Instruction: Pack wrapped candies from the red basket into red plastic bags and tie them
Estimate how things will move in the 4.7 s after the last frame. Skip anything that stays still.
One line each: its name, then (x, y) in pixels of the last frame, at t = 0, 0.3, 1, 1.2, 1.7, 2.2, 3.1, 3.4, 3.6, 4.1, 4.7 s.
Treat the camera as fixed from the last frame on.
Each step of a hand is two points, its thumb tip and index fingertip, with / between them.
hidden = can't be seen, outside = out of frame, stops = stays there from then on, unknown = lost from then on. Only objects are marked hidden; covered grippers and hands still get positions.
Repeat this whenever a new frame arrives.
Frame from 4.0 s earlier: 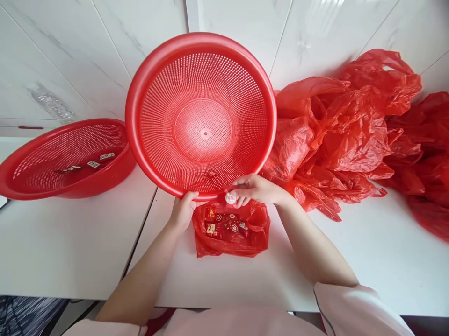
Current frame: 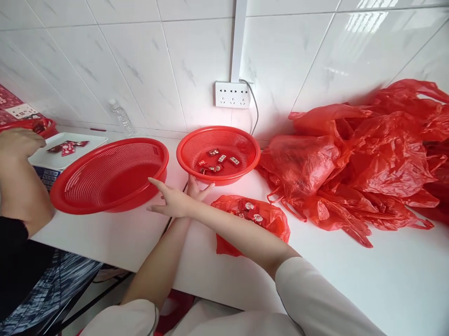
red plastic bag: (251, 222) (251, 222) (260, 222) (276, 218) (287, 192) (284, 205) (272, 215) (281, 215) (280, 213) (276, 213) (275, 217)
right hand: (147, 210)/(149, 181) (221, 219)/(214, 218) (296, 199)/(295, 207) (344, 165)/(334, 171) (310, 167)/(304, 151) (290, 183)/(280, 172) (274, 180)/(260, 172) (279, 181)/(273, 175) (294, 170)/(290, 163) (291, 174)/(283, 168) (332, 198)/(328, 197)

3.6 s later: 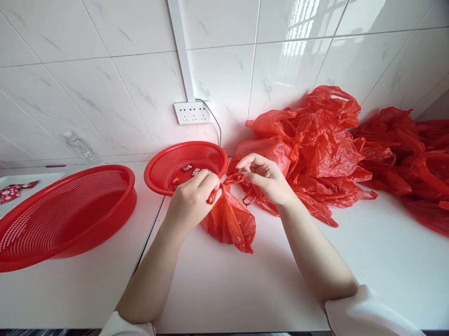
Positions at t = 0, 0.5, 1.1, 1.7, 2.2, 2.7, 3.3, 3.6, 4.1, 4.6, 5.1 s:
red plastic bag: (229, 218) (230, 219) (242, 223) (236, 230) outside outside hidden hidden hidden hidden hidden
red plastic bag: hidden hidden hidden hidden hidden hidden (286, 205) (303, 206) (256, 221) (245, 229) (227, 240)
left hand: (209, 187)/(213, 195) (218, 189)/(217, 193) (183, 223)/(175, 229) (204, 210)/(202, 213) (211, 219)/(208, 221) (212, 220)/(211, 221) (201, 213)/(199, 197) (207, 216)/(206, 202) (223, 233)/(213, 201) (216, 216)/(217, 214) (210, 211)/(216, 210)
right hand: (241, 175)/(238, 169) (244, 179)/(237, 174) (291, 192)/(289, 192) (241, 231)/(232, 219) outside/(441, 183) (413, 172)/(435, 161) (261, 185)/(265, 186) (294, 199)/(292, 186) (283, 182)/(273, 170) unknown

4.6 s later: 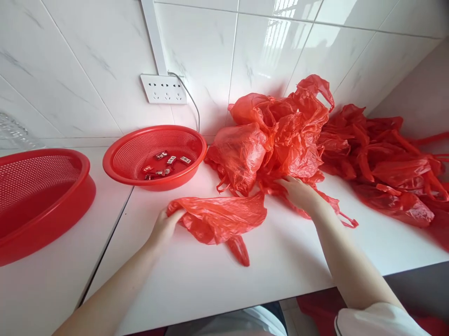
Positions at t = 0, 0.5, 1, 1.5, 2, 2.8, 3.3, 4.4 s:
red plastic bag: (220, 219) (201, 232) (210, 230) (211, 226) (207, 206) (192, 212) (192, 221) (197, 211)
left hand: (190, 207)/(192, 205) (184, 203)/(192, 201) (169, 210)/(163, 203) (218, 291)/(208, 284) (236, 290)/(242, 285) (178, 223)/(175, 205) (185, 246)/(181, 256) (171, 219)/(173, 194)

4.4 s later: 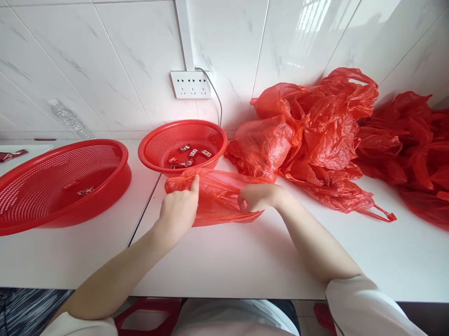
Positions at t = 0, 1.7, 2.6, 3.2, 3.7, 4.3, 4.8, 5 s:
smaller red plastic basket: (182, 147) (182, 147) (182, 147) (183, 143) (204, 136) (203, 136) (203, 134) (207, 134)
red plastic bag: (216, 198) (214, 209) (214, 208) (215, 210) (217, 217) stops
red candy with rectangular white label: hidden hidden hidden (206, 147) (206, 147) (230, 176) (223, 214) (223, 214)
right hand: (251, 211)/(254, 211) (237, 211)/(222, 199) (225, 205)/(213, 187) (227, 201)/(217, 190) (227, 176)/(221, 163) (229, 173)/(224, 168) (223, 184)/(214, 179) (217, 191)/(207, 187)

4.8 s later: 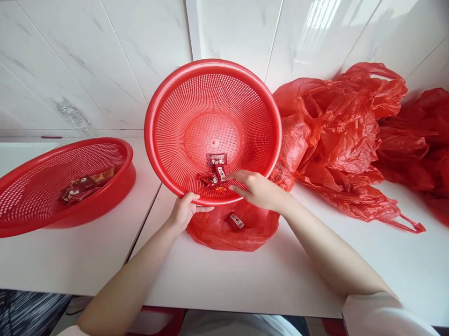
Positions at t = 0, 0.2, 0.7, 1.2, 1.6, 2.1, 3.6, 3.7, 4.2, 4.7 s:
smaller red plastic basket: (213, 133) (217, 132) (210, 130) (212, 130) (225, 127) (217, 122) (211, 125) (209, 123) (224, 124) (219, 119)
red and gold wrapped candy: (220, 189) (222, 188) (226, 185) (221, 226) stops
red candy with rectangular white label: (220, 174) (220, 174) (220, 174) (220, 174) (226, 176) (237, 186) (237, 214) stops
small red and white candy: hidden hidden hidden hidden hidden hidden (231, 185) (235, 193) hidden hidden
right hand: (232, 187)/(222, 182) (226, 194)/(215, 190) (231, 190)/(221, 180) (226, 202)/(216, 200) (229, 187)/(219, 177) (235, 175)/(226, 170) (230, 178)/(224, 181) (230, 182)/(227, 189) (226, 192)/(221, 184) (236, 175)/(236, 168)

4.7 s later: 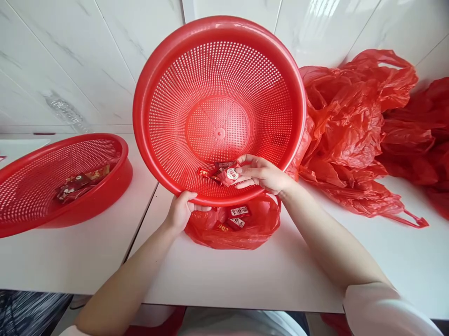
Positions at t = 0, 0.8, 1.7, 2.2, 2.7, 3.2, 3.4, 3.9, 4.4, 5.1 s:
smaller red plastic basket: (220, 112) (220, 116) (226, 117) (225, 118) (228, 118) (231, 123) (231, 122) (226, 119) (216, 123) (217, 126)
red candy with round white label: (230, 175) (241, 185) (233, 227) stops
red, black and white candy: hidden (218, 179) (227, 175) (229, 175) (235, 192) (242, 224) stops
small red patterned candy: (204, 173) (204, 173) (204, 173) (204, 173) (204, 173) (204, 173) (215, 183) (231, 187) (230, 181) (241, 174)
left hand: (199, 192)/(204, 182) (198, 192)/(204, 182) (201, 193)/(208, 184) (199, 192)/(207, 182) (200, 193)/(207, 186) (207, 195)/(213, 184) (207, 196)/(213, 184) (202, 193)/(208, 184) (198, 190)/(205, 183) (199, 190)/(206, 179)
right hand: (237, 172)/(237, 164) (237, 193)/(229, 179) (230, 171)/(223, 170) (231, 187)/(230, 177) (230, 179)/(232, 178) (223, 189)/(214, 177) (221, 196)/(211, 183) (228, 185)/(223, 176) (230, 177)/(227, 170) (245, 150)/(218, 167)

